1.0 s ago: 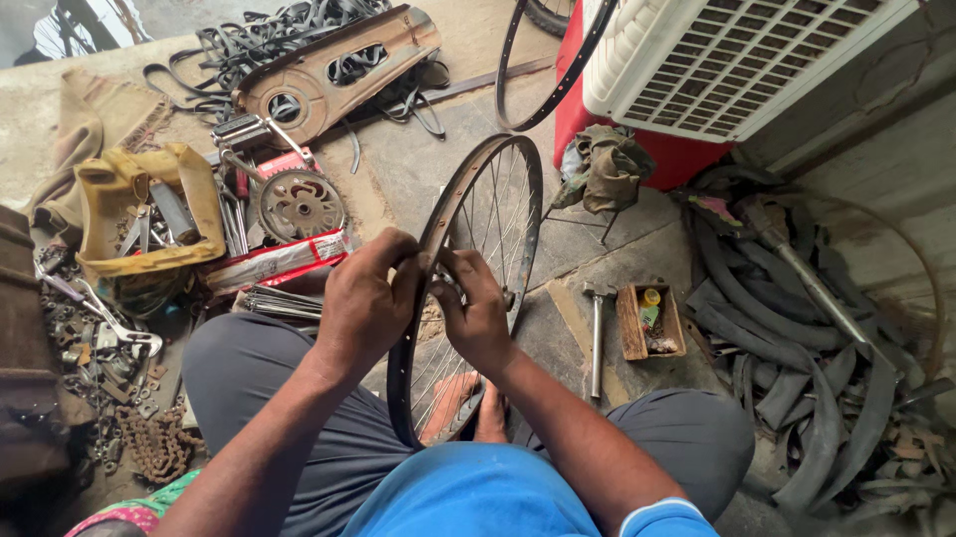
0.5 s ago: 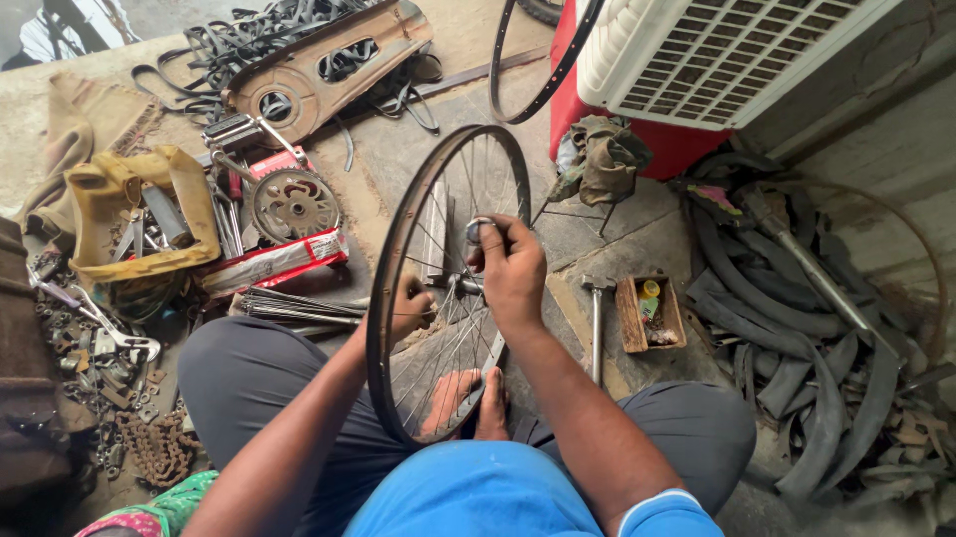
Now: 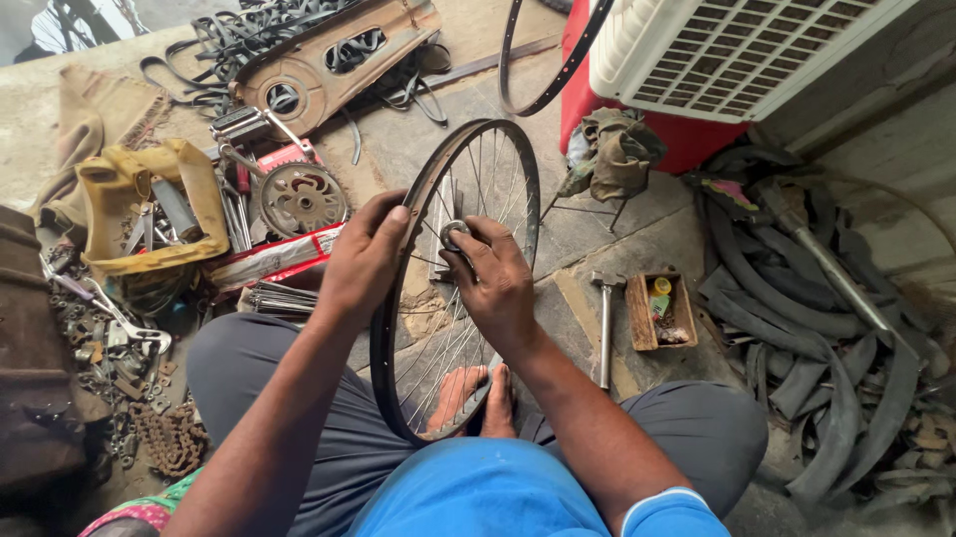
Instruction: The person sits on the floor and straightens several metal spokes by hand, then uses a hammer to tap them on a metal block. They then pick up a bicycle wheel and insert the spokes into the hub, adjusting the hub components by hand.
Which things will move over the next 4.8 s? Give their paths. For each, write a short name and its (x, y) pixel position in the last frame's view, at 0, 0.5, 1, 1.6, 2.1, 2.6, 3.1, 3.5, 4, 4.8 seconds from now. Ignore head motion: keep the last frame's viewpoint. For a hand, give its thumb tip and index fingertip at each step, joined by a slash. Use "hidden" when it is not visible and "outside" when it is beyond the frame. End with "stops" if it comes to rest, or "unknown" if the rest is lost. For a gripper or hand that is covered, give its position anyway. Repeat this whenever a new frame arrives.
round metal spoke wrench: (454, 236) (440, 232) (435, 232) (428, 224) (428, 227) (430, 243) (424, 259) (479, 189) (435, 207) (429, 195)
left hand: (401, 211)/(409, 197) (406, 213)/(414, 205) (406, 212)/(415, 200) (405, 212)/(412, 203) (399, 216)/(395, 228) (399, 217)/(399, 221) (395, 217)/(391, 214) (412, 212)/(418, 201) (360, 189)/(358, 174) (408, 169)/(413, 160)
right hand: (441, 255)/(451, 230) (428, 245)/(441, 227) (416, 235)/(431, 224) (427, 227)/(435, 216) (427, 209)/(416, 219) (439, 214)/(425, 232) (429, 252)/(425, 242) (486, 194)/(483, 190) (433, 213)/(433, 206) (413, 207)/(438, 180)

